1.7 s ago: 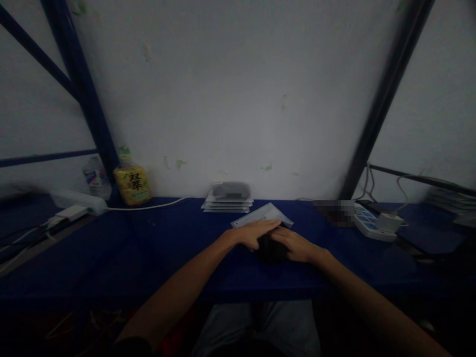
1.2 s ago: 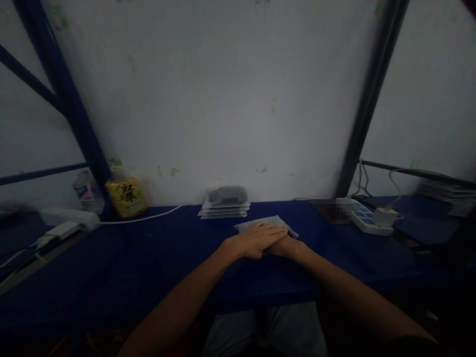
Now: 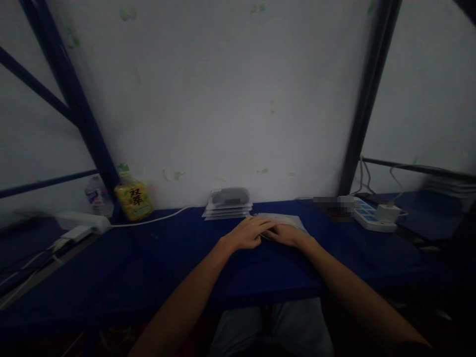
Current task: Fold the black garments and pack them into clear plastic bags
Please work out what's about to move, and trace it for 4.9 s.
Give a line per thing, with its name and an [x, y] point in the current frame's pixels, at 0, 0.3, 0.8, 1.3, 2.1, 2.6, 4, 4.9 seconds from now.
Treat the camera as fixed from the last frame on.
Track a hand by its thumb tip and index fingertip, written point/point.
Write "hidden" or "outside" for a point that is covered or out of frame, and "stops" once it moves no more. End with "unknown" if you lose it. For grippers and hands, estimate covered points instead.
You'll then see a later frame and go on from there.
clear plastic bag: [278, 223] [280, 222] [282, 221] [282, 220] [272, 213] [273, 229] [273, 211] [272, 208]
left hand: [262, 238]/[279, 224] [262, 228]/[265, 227] [261, 222]/[262, 222] [262, 221]/[263, 220] [246, 211]/[246, 213] [272, 233]/[270, 218] [250, 226]/[251, 224] [246, 228]/[247, 224]

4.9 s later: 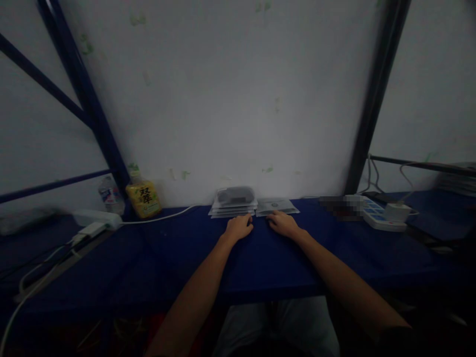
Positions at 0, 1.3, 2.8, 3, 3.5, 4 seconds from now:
right hand: [270, 222]/[267, 218] [272, 224]/[268, 221] [272, 224]/[267, 221] [272, 224]/[267, 221] [269, 218]/[268, 207] [273, 215]/[273, 208]

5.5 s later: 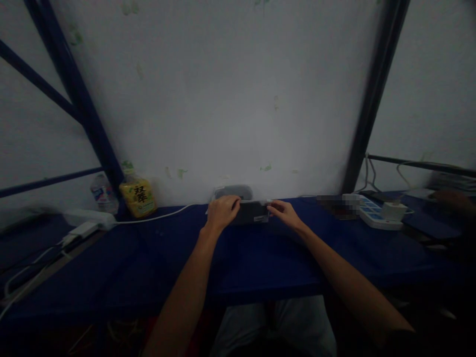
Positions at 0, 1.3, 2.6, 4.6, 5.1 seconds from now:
black garment: hidden hidden hidden [263, 218] [250, 249]
clear plastic bag: [249, 211] [266, 207] [276, 216] hidden [274, 208]
left hand: [240, 202]/[241, 200] [251, 209]/[250, 208] [270, 225]/[267, 224] [261, 216]/[272, 229] [249, 227]/[249, 225]
right hand: [270, 207]/[265, 207] [287, 198]/[282, 193] [278, 222]/[273, 220] [276, 215]/[269, 207] [267, 248]/[254, 240]

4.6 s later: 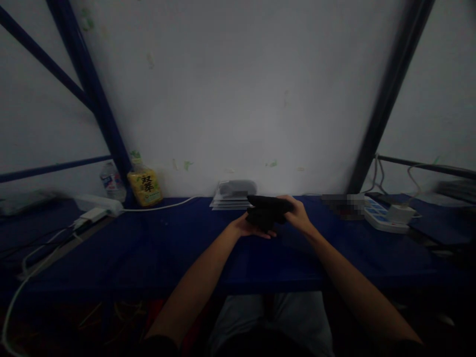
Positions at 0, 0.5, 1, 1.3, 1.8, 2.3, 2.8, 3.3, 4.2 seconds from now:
black garment: [268, 213] [254, 242] [252, 252] [249, 250] [249, 252] [257, 253] [252, 246] [250, 248] [247, 242]
left hand: [265, 210]/[275, 224] [253, 221]/[253, 219] [242, 236]/[248, 226] [228, 242]/[237, 234] [236, 272]/[244, 246] [223, 269]/[234, 250] [219, 209]/[221, 206] [233, 295]/[240, 253] [235, 247]/[239, 228]
right hand: [281, 210]/[274, 203] [271, 242]/[258, 233] [247, 248]/[238, 249] [271, 244]/[262, 241] [264, 264]/[250, 257] [289, 254]/[286, 238] [268, 222]/[259, 217] [271, 270]/[258, 243] [272, 252]/[258, 236]

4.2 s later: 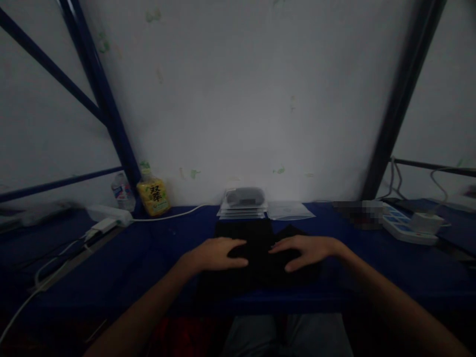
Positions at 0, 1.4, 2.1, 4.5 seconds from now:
black garment: [257, 254] [264, 265] stops
clear plastic bag: [244, 196] [251, 199] [251, 205] [292, 209]
black garment: hidden hidden [251, 209] [234, 231]
left hand: [245, 260]/[248, 239] [230, 201]/[229, 200] [243, 207]/[242, 205] unknown
right hand: [286, 267]/[269, 249] [273, 199]/[273, 203] [263, 210]/[255, 204] [258, 232]/[244, 224]

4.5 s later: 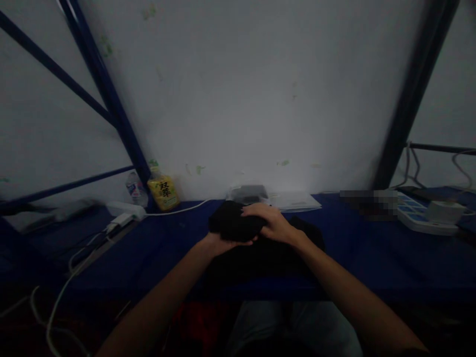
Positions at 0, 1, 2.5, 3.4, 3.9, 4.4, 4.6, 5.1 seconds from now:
black garment: [237, 222] [233, 247] [265, 246] [259, 246] [265, 246] stops
clear plastic bag containing a black garment: [248, 192] [248, 192] [248, 192] [248, 192] [247, 193] [250, 194] [253, 195] [259, 196]
right hand: [258, 223]/[245, 215] [246, 245]/[236, 242] [311, 241]/[301, 223] [267, 237]/[264, 225] [277, 204]/[275, 201] [277, 203]/[272, 196] [276, 202]/[274, 202] [279, 198]/[274, 197]

